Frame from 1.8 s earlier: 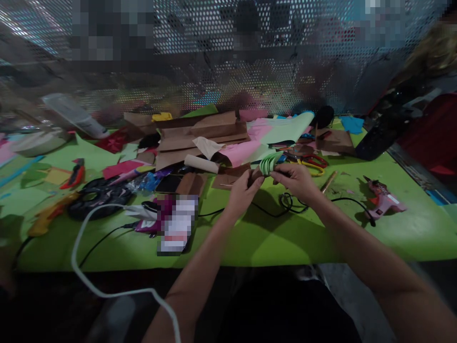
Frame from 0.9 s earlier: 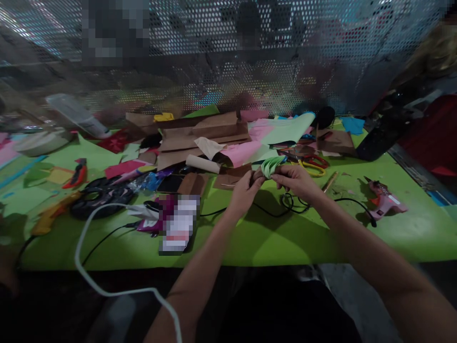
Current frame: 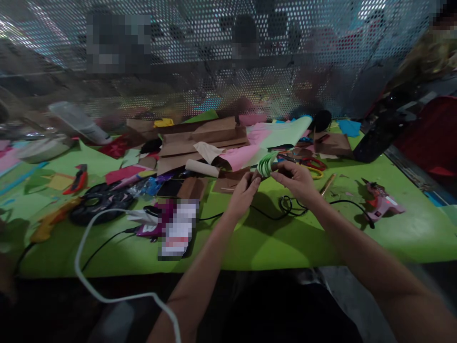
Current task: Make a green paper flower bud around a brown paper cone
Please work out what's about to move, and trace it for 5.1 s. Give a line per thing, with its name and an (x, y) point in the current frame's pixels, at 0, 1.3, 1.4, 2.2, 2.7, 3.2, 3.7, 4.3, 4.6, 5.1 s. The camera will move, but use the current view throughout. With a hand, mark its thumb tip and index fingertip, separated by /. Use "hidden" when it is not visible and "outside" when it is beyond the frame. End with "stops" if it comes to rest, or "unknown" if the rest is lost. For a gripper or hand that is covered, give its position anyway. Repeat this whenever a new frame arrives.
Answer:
green paper bud in brown cone: (265, 168) (254, 157) (255, 152) (255, 158) (262, 162) (266, 165) (262, 165) (262, 161) (264, 161) (271, 169)
left hand: (261, 177)/(260, 178) (261, 172)/(258, 169) (262, 169)/(258, 166) (263, 174)/(258, 171) (270, 179)/(261, 177) (274, 184)/(263, 179) (272, 182)/(268, 175) (267, 176)/(271, 174) (269, 177)/(271, 176) (276, 187)/(269, 179)
right hand: (270, 174)/(269, 173) (277, 172)/(278, 168) (277, 171)/(279, 168) (270, 175)/(271, 171) (270, 175)/(273, 174) (274, 176)/(275, 178) (274, 176)/(276, 176) (276, 170)/(283, 172) (273, 172)/(274, 167) (263, 183)/(267, 172)

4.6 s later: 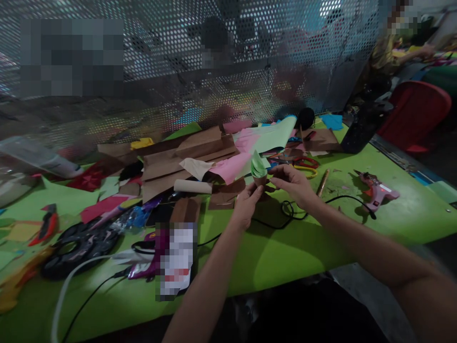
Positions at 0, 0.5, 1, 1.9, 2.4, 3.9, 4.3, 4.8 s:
green paper bud in brown cone: (258, 170) (266, 177) (269, 170) (257, 167) (275, 192) (273, 185) stops
left hand: (267, 186)/(268, 183) (275, 194)/(266, 187) (269, 188)/(269, 186) (256, 181)/(264, 184) (265, 194)/(263, 205) (280, 194)/(281, 191) (278, 195)/(279, 199) (275, 192)/(278, 191)
right hand: (270, 180)/(270, 174) (262, 193)/(263, 181) (266, 188)/(266, 175) (277, 170)/(276, 177) (294, 171)/(297, 172) (280, 191)/(284, 200) (279, 192)/(284, 203) (285, 186)/(289, 195)

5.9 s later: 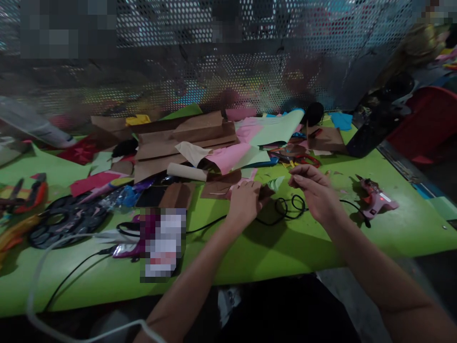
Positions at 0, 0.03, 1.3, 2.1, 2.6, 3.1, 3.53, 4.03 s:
green paper bud in brown cone: (271, 188) (271, 188) (262, 184) (236, 167) (256, 182) (254, 185) stops
left hand: (267, 198)/(261, 191) (266, 197)/(261, 191) (267, 195)/(258, 187) (251, 179)/(245, 177) (263, 196)/(253, 190) (254, 187)/(247, 190) (222, 192)/(222, 191) (221, 193)/(217, 192)
right hand: (295, 178)/(293, 172) (294, 178)/(293, 173) (266, 195)/(266, 183) (275, 193)/(272, 193) (276, 192)/(274, 187) (275, 196)/(272, 195) (275, 200)/(271, 199) (274, 202)/(270, 201)

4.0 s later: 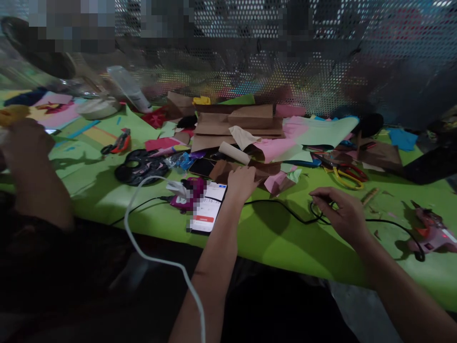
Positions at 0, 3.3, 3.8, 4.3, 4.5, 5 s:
right hand: (315, 198)/(311, 197) (319, 237)/(315, 235) (318, 235)/(315, 232) (328, 225)/(322, 223) (330, 222)/(325, 221) (343, 223)/(336, 222)

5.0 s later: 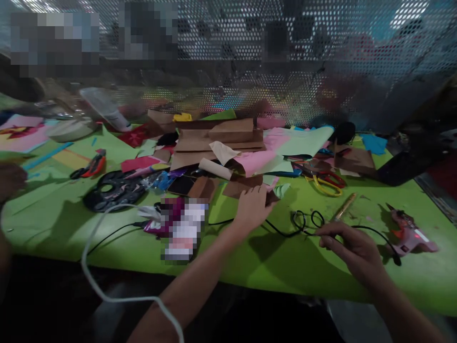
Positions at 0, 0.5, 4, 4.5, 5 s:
green paper bud in brown cone: (277, 193) (271, 182) hidden hidden hidden
bunch of small plastic bags of blue and purple decorations: (161, 180) (161, 180) (161, 180) (163, 184) (149, 144)
left hand: (272, 201)/(266, 194) (269, 192)/(262, 187) unknown
right hand: (322, 236)/(316, 235) (323, 234)/(318, 234) (168, 185)/(149, 177) (168, 184)/(157, 179) (155, 146)/(144, 134)

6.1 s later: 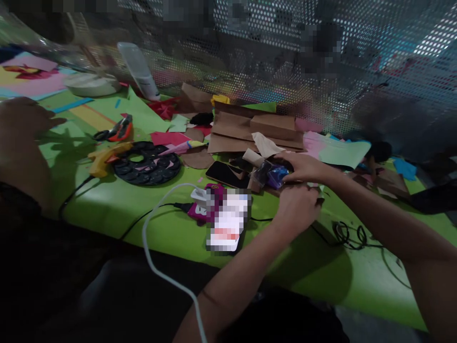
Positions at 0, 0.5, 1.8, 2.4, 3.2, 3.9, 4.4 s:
bunch of small plastic bags of blue and purple decorations: (274, 175) (274, 173) (293, 163) (299, 174) (303, 181) (302, 180) (305, 178)
left hand: (319, 200)/(312, 198) (296, 189)/(290, 183) (289, 173)/(284, 154) (306, 180)/(297, 163) (303, 182)/(299, 180) stops
right hand: (283, 180)/(272, 158) (286, 170)/(278, 164) (307, 158)/(308, 158) (311, 177)/(311, 175) (309, 183)/(308, 180) (307, 182)/(308, 181) (319, 174)/(311, 174)

